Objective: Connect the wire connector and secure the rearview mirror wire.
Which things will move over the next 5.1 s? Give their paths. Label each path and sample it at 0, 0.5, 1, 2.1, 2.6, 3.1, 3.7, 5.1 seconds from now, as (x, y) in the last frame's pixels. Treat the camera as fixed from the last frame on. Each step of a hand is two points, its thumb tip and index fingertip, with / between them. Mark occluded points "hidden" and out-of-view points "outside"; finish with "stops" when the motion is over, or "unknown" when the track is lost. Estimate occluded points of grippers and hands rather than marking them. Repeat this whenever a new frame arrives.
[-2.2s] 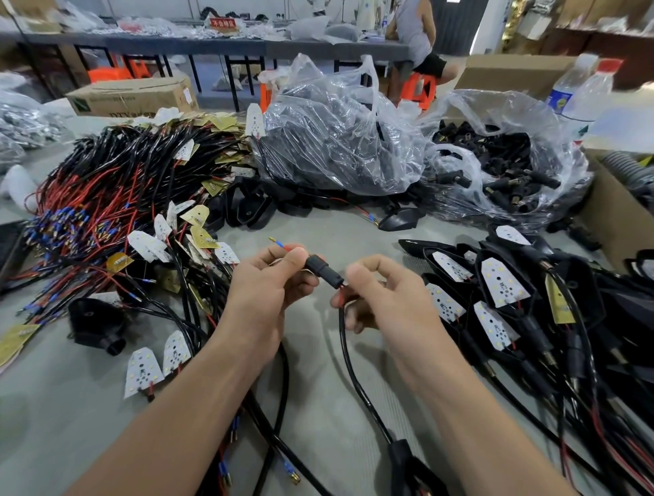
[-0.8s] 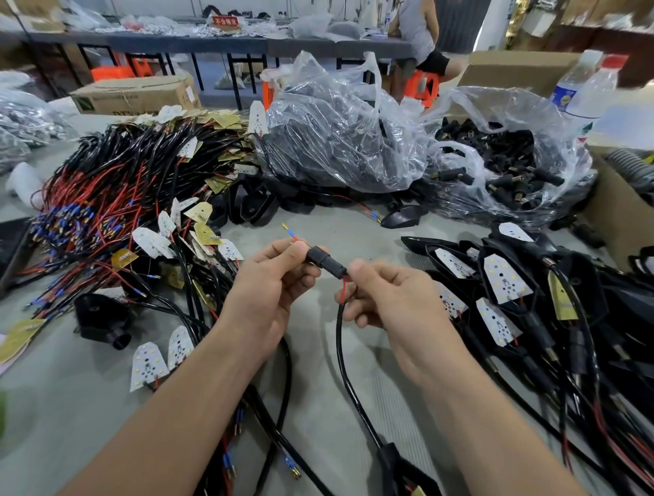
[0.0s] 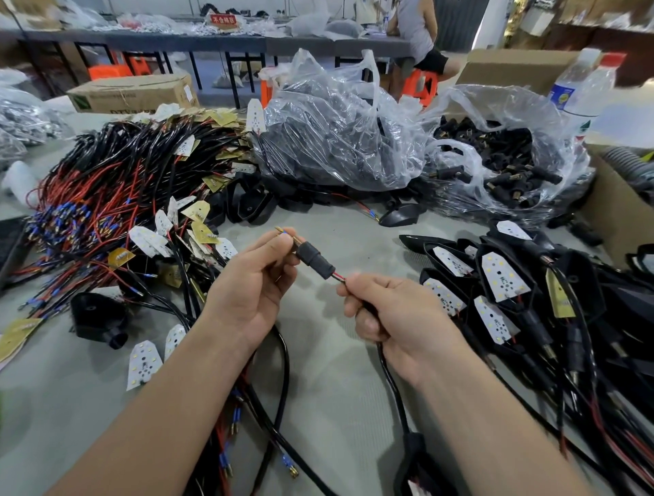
black mirror housing with LED board and cable: (421, 472) (424, 483) (402, 451) (329, 286) (317, 285) (326, 287) (325, 297) (321, 292)
black connector stem: (315, 260) (324, 284) (310, 318) (396, 251) (367, 267) (376, 270) (374, 271) (364, 274)
left hand: (292, 240)/(299, 233) (294, 235)/(302, 240) (231, 215)/(235, 217) (351, 292)/(349, 280) (337, 284)/(342, 275) (348, 292)/(353, 282) (349, 292)/(357, 279) (334, 289)/(346, 276)
right hand: (346, 279)/(339, 296) (315, 293)/(317, 317) (311, 343)/(326, 359) (366, 265)/(359, 259) (380, 256)/(382, 256) (383, 244)/(390, 263) (378, 241)/(387, 261) (355, 272)/(373, 280)

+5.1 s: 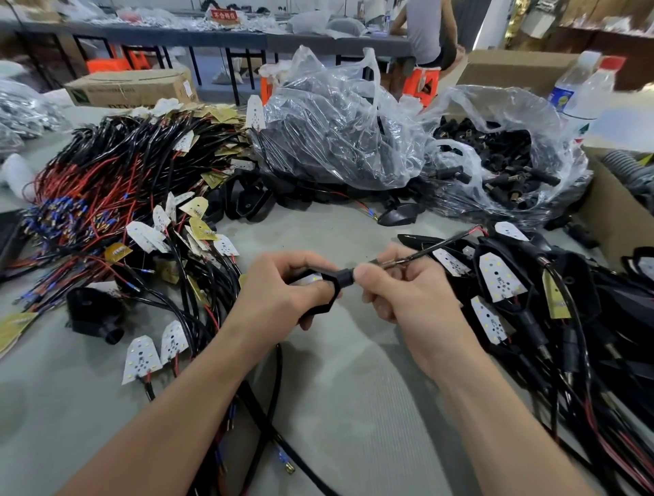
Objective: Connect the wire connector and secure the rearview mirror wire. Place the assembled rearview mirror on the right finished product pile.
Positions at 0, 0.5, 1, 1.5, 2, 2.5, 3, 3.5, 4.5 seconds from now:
black mirror housing with LED board and cable: (319, 289) (334, 267) (327, 267) (332, 253) (519, 237) (505, 243) stops
black connector stem: (362, 272) (382, 258) (378, 253) (387, 240) (578, 253) (555, 275) stops
left hand: (331, 287)/(343, 274) (326, 267)/(341, 260) (330, 278)/(333, 255) (313, 247)/(345, 252) (477, 236)/(469, 232) (387, 286)/(410, 237) (258, 260)/(244, 257) (260, 258)/(262, 238) (343, 217)/(349, 197)
right hand: (353, 270)/(371, 278) (373, 254)/(388, 260) (353, 259)/(362, 279) (415, 232)/(412, 234) (595, 249)/(629, 305) (423, 281)/(406, 256) (396, 233)/(398, 211) (377, 230)/(371, 216) (386, 240)/(373, 247)

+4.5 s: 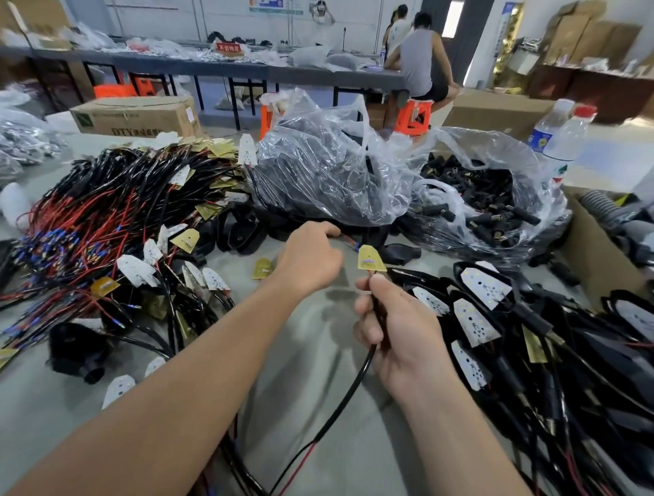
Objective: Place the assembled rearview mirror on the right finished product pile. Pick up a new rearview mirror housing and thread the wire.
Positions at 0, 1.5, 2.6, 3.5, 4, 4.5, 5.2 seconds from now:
black cable with LED board: (365, 368) (355, 361) (351, 447) (390, 269) (426, 254) (422, 282) (420, 283)
black mirror housing shell: hidden (270, 259) (295, 321) (321, 340) (298, 327) (316, 333) (308, 316)
left hand: (331, 253)/(337, 232) (266, 269)/(284, 248) (316, 319)/(317, 314) (348, 366)/(356, 352) (312, 278)/(323, 313) (321, 284)/(344, 325) (304, 273)/(337, 295)
right hand: (370, 279)/(357, 287) (365, 283)/(350, 272) (339, 319)/(330, 321) (383, 276)/(385, 281) (369, 286)/(364, 284) (354, 291)/(351, 294) (350, 290)/(350, 290)

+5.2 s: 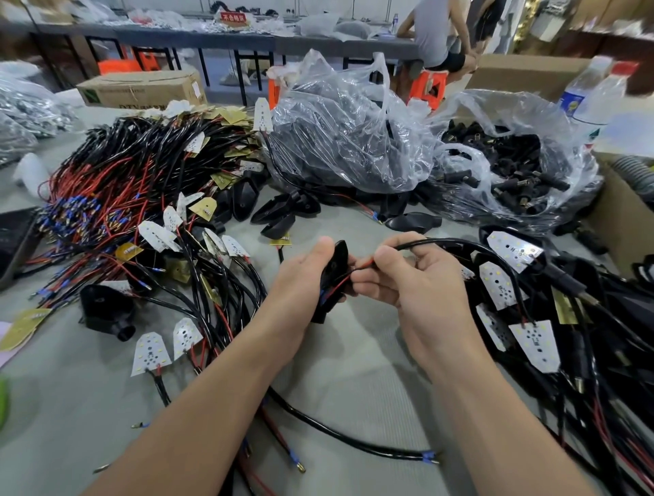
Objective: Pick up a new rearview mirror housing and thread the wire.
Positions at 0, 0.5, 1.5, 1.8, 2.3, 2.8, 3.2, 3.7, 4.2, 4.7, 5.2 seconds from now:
black cable with LED board: (450, 242) (451, 242) (417, 276) (427, 269) (438, 249) (370, 251) (370, 248) (373, 357) (375, 348) (372, 261) (370, 262)
black mirror housing shell: (332, 278) (329, 252) (333, 280) (349, 272) (359, 237) (428, 239) (445, 233) (366, 275) (352, 269) (321, 236) (282, 217)
left hand: (328, 234)/(361, 257) (340, 233)/(352, 236) (330, 242)/(368, 258) (340, 245)/(371, 253) (352, 256)/(368, 303) (320, 252)/(296, 274) (298, 254)/(282, 281) (370, 273)/(389, 252) (352, 255)/(366, 242) (306, 229)/(314, 201) (266, 212)/(275, 189)
right hand: (376, 251)/(376, 251) (377, 256)/(372, 259) (333, 284)/(336, 280) (353, 267)/(354, 277) (379, 267)/(395, 229) (392, 247)/(393, 243) (415, 239)/(406, 227) (361, 271)/(357, 269) (350, 255)/(346, 263) (372, 274)/(371, 270) (373, 277)/(367, 262)

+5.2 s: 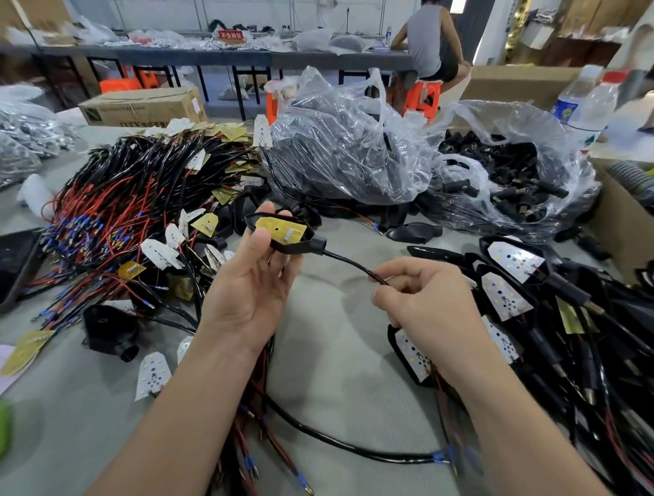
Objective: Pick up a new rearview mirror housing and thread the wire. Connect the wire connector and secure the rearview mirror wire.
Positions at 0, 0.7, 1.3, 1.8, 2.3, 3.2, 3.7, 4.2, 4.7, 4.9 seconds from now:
black cable with LED board: (373, 275) (368, 278) (371, 279) (388, 259) (401, 345) (344, 348) (370, 347) (373, 349) (348, 352) (347, 358)
black mirror housing shell: (284, 233) (299, 237) (263, 234) (285, 262) (363, 401) (337, 457) (323, 440) (319, 447) (320, 449) (324, 466)
black connector stem: hidden hidden hidden hidden hidden hidden hidden hidden (423, 194) (377, 240)
left hand: (268, 229)/(276, 206) (287, 235)/(294, 211) (244, 233)/(255, 214) (262, 261)/(287, 237) (334, 256)/(351, 259) (341, 250)/(350, 268) (373, 263)/(389, 274) (375, 265)/(389, 279) (358, 241)/(363, 247) (345, 265)/(355, 252)
right hand: (376, 291)/(370, 276) (382, 283)/(380, 303) (381, 286)/(377, 288) (416, 229)/(412, 207) (381, 272)/(362, 268) (476, 226)/(452, 235) (528, 249)/(546, 271) (519, 259)/(512, 262) (411, 180)/(407, 192) (377, 224)/(359, 228)

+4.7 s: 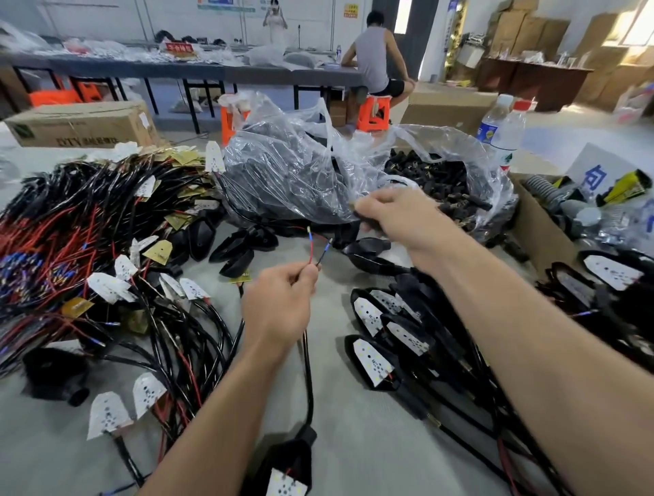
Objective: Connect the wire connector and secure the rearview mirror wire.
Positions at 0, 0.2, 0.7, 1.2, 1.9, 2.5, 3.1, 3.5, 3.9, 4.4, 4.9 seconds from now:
black cable with LED board: (308, 368) (307, 373) (293, 387) (281, 395) (278, 395) (277, 393) (274, 394) (279, 393) (296, 387) (301, 383) (283, 381)
black mirror housing shell: (284, 465) (289, 481) (291, 488) (292, 489) (297, 484) (302, 468) (296, 470) (300, 471) stops
black connector stem: (366, 217) (329, 260) (327, 274) (317, 278) (331, 272) (320, 277) (328, 271) (309, 282) (317, 276) (309, 291) (313, 297)
left hand: (311, 262)/(316, 267) (300, 285)/(309, 272) (283, 296)/(300, 280) (304, 296)/(308, 285) (292, 291)/(302, 293) (293, 294)/(300, 292) (291, 289)/(301, 281) (296, 295)/(296, 281) (301, 309)/(308, 304) (310, 315)/(313, 315) (296, 281)/(319, 296)
right hand: (354, 205)/(352, 215) (327, 245)/(311, 251) (341, 269)/(330, 262) (334, 270)/(320, 266) (347, 268)/(333, 260) (336, 267)/(323, 261) (342, 267)/(330, 259) (323, 273)/(312, 268) (329, 269)/(321, 263) (320, 283)/(309, 278) (321, 271)/(308, 281)

